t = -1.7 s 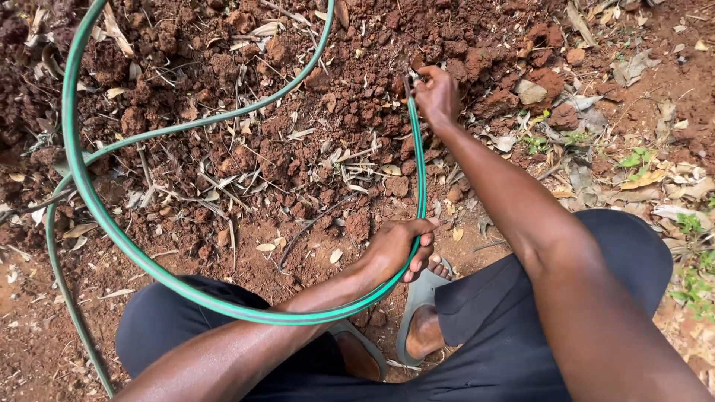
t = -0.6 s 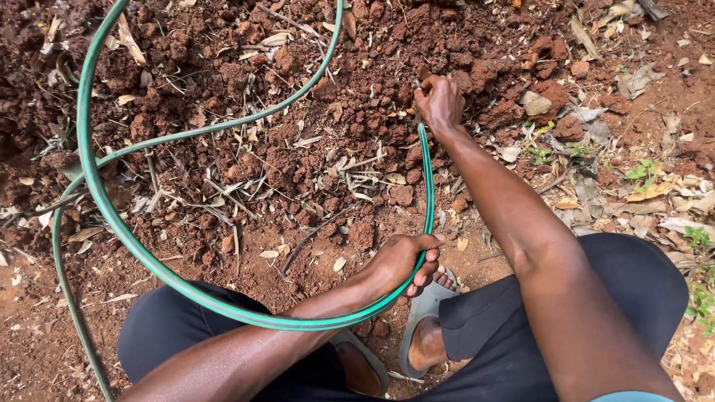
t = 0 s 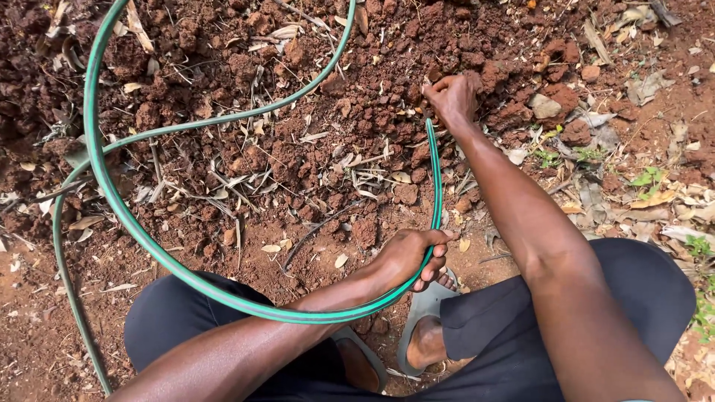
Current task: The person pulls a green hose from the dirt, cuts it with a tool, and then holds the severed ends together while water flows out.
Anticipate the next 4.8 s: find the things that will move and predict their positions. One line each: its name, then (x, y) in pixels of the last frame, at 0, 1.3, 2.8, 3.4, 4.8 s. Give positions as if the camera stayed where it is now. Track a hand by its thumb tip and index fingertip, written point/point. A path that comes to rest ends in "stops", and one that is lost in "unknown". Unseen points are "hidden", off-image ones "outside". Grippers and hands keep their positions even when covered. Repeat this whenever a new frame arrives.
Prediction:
green garden hose: (130, 223) (121, 201) (113, 187) (124, 211) (125, 213)
left hand: (449, 234)/(436, 255) (454, 219)/(441, 242) (453, 224)/(439, 245) (476, 272)/(457, 298) (439, 235)/(440, 256)
right hand: (434, 91)/(435, 94) (432, 79)/(428, 75) outside (451, 76)/(452, 84) (408, 172)/(402, 150)

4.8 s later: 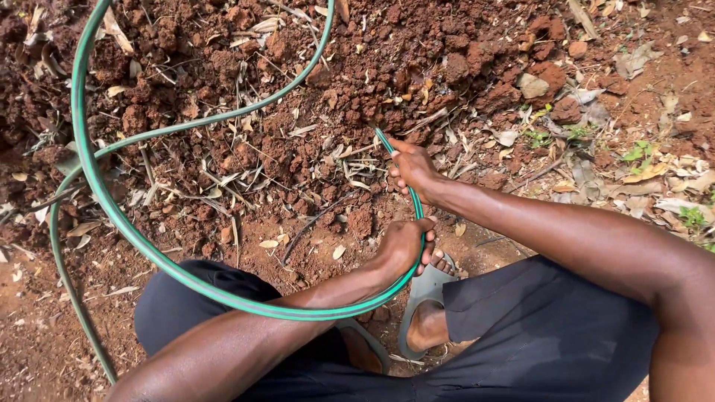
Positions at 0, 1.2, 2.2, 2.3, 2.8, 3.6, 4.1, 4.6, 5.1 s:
green garden hose: (116, 217) (129, 161) (107, 245) (104, 245) (103, 236) (92, 228) (96, 219) (98, 213) (104, 220)
left hand: (429, 219)/(430, 240) (443, 224)/(424, 234) (445, 257)/(443, 277) (442, 253)/(440, 273) (438, 241)/(436, 262) (427, 227)/(426, 247) (425, 220)/(423, 241) (424, 222)/(422, 240) (431, 230)/(429, 249)
right hand: (398, 159)/(391, 138) (469, 137)/(466, 134) (375, 185)/(376, 163) (378, 171)/(377, 151) (380, 171)/(374, 144) (376, 165)/(369, 130) (382, 151)/(382, 117) (390, 153)/(391, 117) (380, 175)/(373, 143)

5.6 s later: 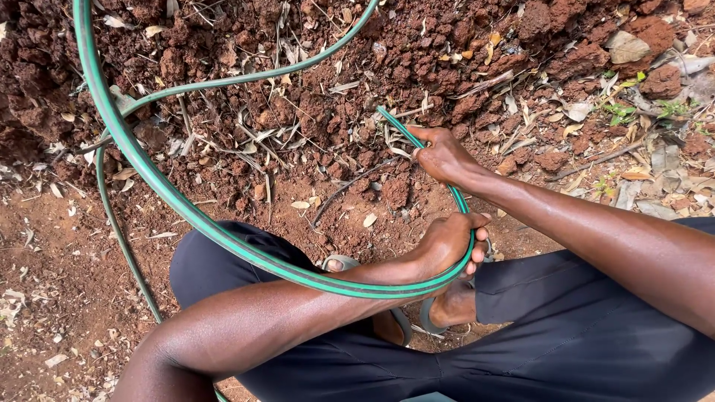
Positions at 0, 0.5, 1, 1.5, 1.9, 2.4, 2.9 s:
green garden hose: (145, 169) (149, 163) (146, 159) (153, 157) stops
left hand: (483, 216)/(480, 236) (496, 221)/(487, 240) (492, 211)/(481, 233) (503, 222)/(492, 242) (497, 222)/(487, 243) (491, 217)/(481, 241) (488, 218)/(478, 241)
right hand: (424, 155)/(410, 126) (423, 169)/(406, 149) (432, 145)/(421, 112) (426, 173)/(405, 147) (418, 156)/(402, 127) (416, 142)/(407, 106) (418, 138)/(410, 103)

